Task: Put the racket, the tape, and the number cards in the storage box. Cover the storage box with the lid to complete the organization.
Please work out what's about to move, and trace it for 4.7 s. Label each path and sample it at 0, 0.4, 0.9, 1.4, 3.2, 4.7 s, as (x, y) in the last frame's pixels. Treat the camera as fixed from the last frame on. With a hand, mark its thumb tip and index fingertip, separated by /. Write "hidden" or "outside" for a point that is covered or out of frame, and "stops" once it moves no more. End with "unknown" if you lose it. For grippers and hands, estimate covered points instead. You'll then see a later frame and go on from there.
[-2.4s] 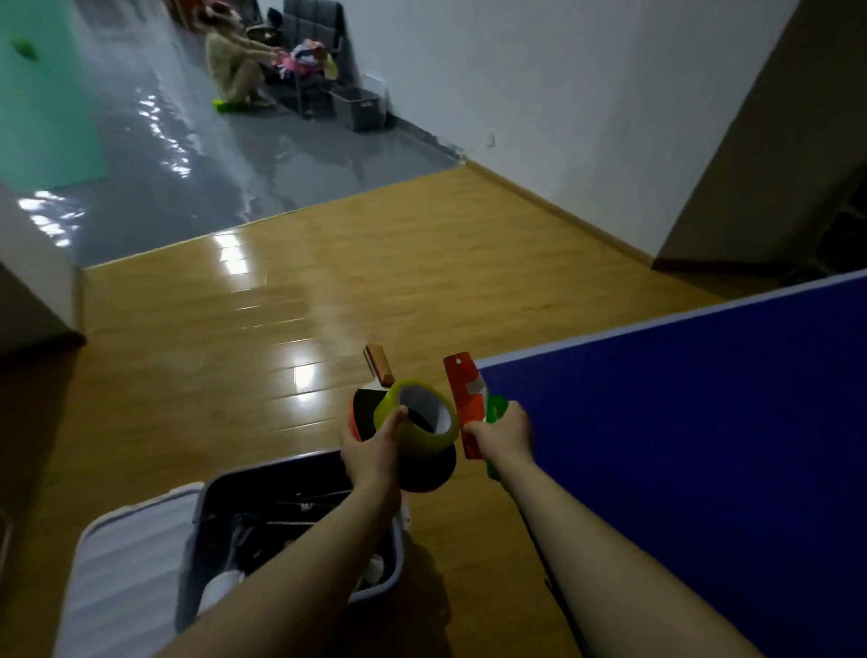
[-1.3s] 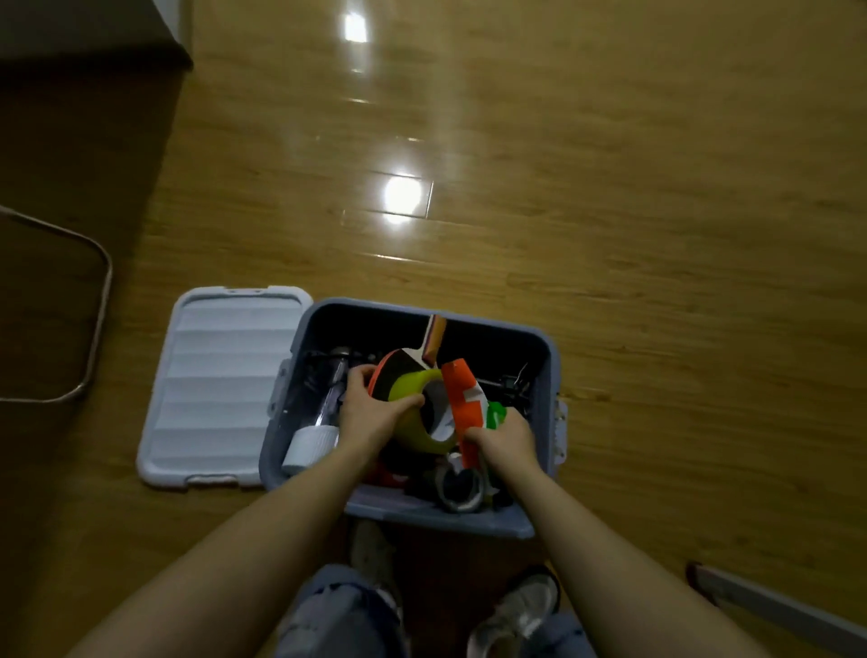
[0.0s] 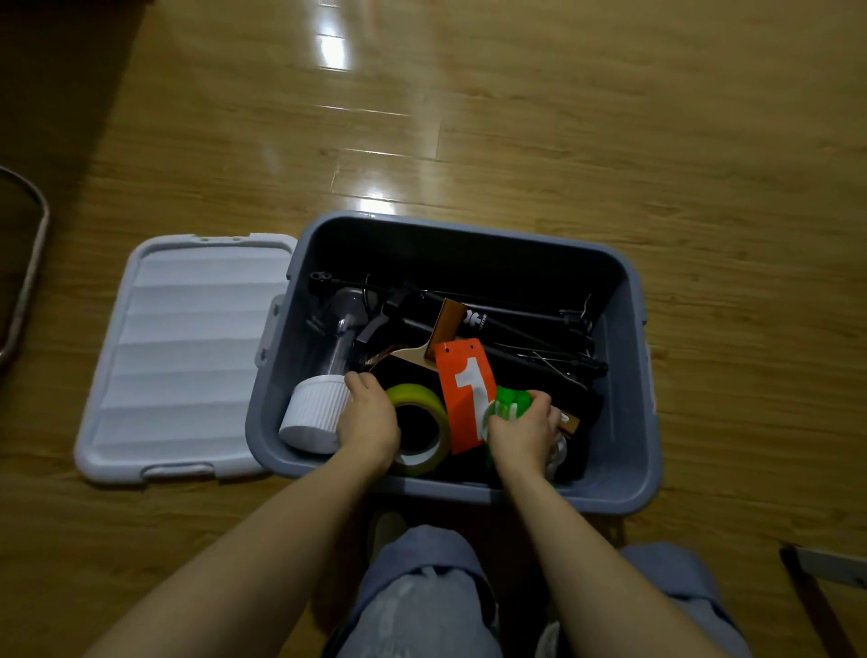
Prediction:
red number card: (466, 391) (478, 375) (447, 388) (379, 413) hidden hidden
small green bottle: (509, 408) (478, 437) (461, 436) (464, 448) stops
white storage box lid: (187, 357) (187, 357) (187, 357) (187, 357) (190, 356) (434, 291)
left hand: (382, 413)/(358, 380) (386, 404)/(372, 391) (388, 428)/(366, 390) (370, 373)/(370, 371) (196, 433)/(195, 425) (322, 354)/(281, 334)
right hand: (497, 410)/(522, 394) (479, 414)/(513, 383) (463, 419)/(491, 384) (442, 368)/(449, 341) (239, 413)/(280, 409) (455, 352)/(500, 362)

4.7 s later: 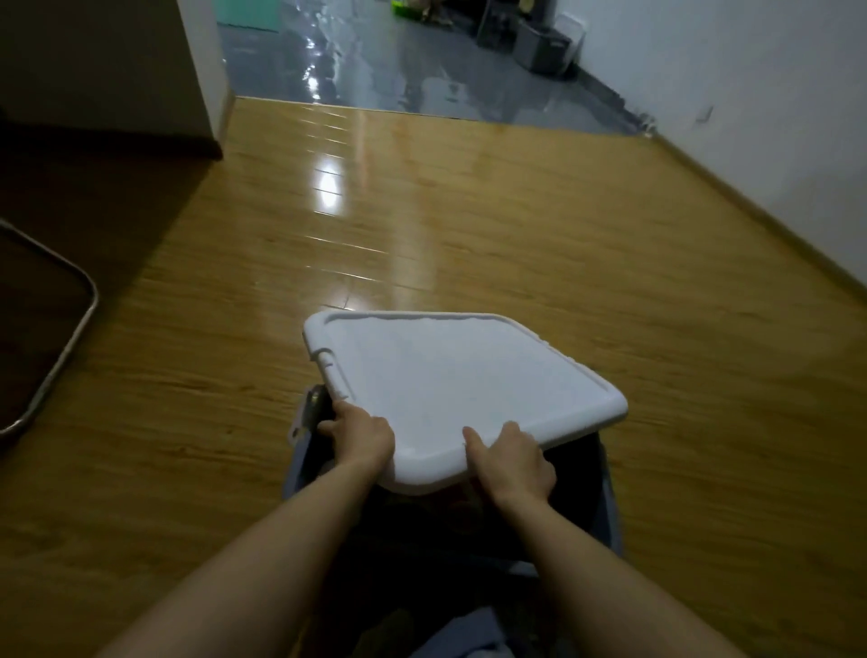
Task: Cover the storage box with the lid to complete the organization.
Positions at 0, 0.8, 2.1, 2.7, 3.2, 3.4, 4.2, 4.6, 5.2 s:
table tennis racket: hidden hidden (441, 420) (485, 470) (461, 495) hidden hidden hidden hidden
white storage box lid: (450, 384) (496, 421) (583, 422) (590, 432) (573, 447) (541, 458) (466, 440) (463, 428) (462, 442)
left hand: (372, 423)/(338, 407) (374, 418)/(363, 391) (449, 419)/(440, 403) (424, 438)/(418, 456) (448, 395)/(446, 409) (408, 432)/(389, 424) (349, 457)/(335, 427) (514, 444)/(507, 412) (593, 516)/(577, 441)
right hand: (471, 424)/(498, 436) (418, 522)/(423, 431) (508, 436)/(536, 399) (512, 429)/(540, 393) (476, 460)/(495, 411) (431, 495)/(435, 432) (393, 467)/(388, 449) (548, 441)/(552, 424) (594, 474)/(596, 476)

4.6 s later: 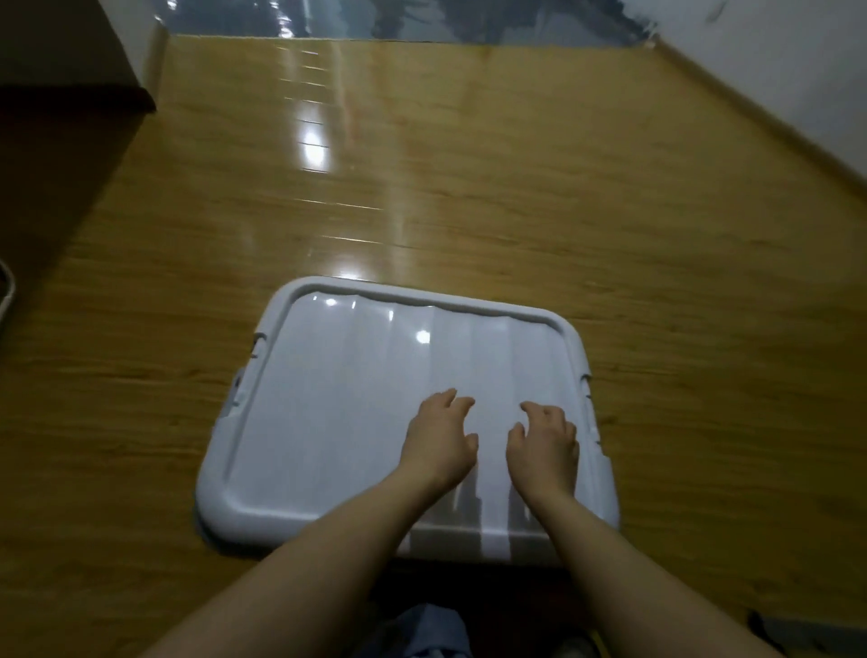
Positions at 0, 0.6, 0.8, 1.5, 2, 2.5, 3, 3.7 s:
white storage box lid: (410, 411) (416, 425) (418, 425) (421, 429) (415, 420) stops
left hand: (476, 425)/(469, 385) (579, 496)/(561, 409) (579, 496)/(564, 409) (580, 495)/(563, 408) (531, 455)/(538, 395) (306, 396)/(296, 364) (257, 410)/(216, 387) (259, 407)/(240, 396)
right hand: (520, 416)/(526, 394) (580, 447)/(582, 449) (577, 448)/(617, 438) (582, 444)/(596, 438) (583, 440)/(602, 419) (350, 409)/(361, 369) (286, 412)/(301, 362) (286, 410)/(303, 359)

